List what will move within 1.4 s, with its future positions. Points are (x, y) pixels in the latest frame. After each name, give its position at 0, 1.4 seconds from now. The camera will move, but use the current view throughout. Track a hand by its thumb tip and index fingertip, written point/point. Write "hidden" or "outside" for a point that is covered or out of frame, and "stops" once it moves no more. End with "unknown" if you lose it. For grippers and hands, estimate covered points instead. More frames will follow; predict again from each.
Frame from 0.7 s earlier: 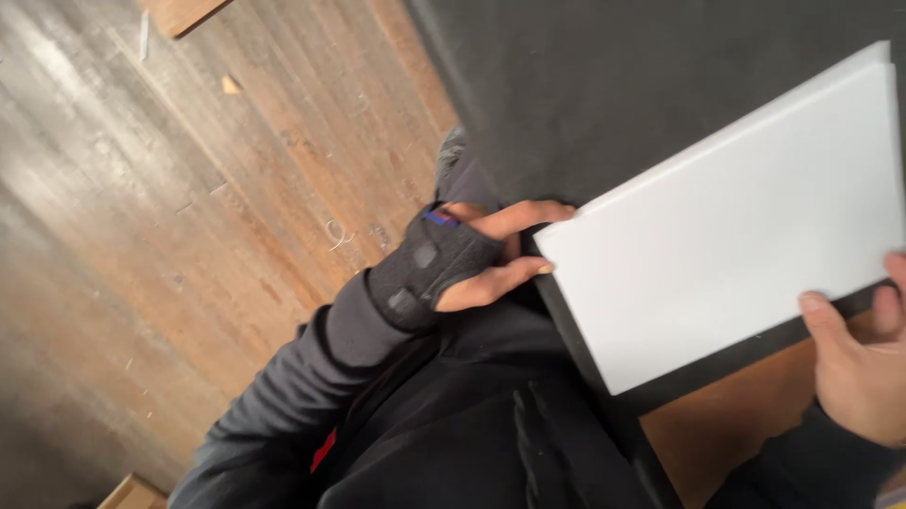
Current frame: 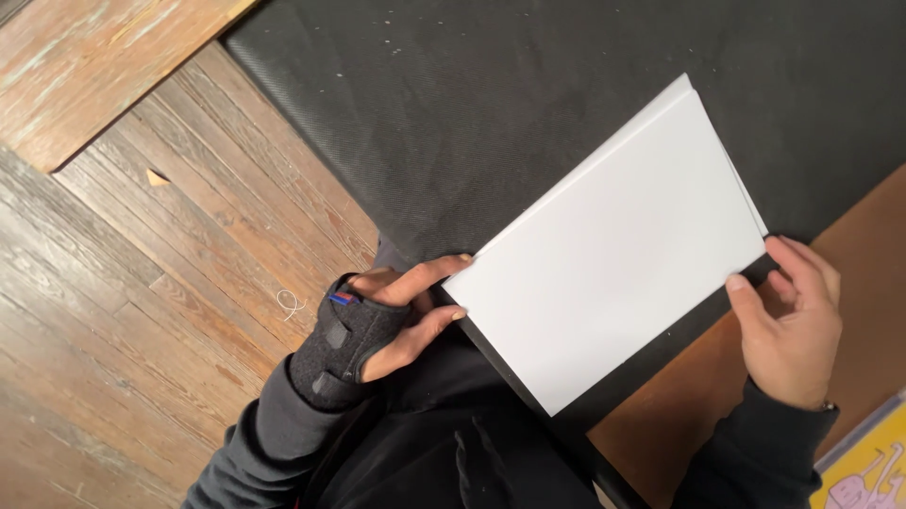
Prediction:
right hand: (736, 279)/(773, 245) (755, 247)/(771, 230)

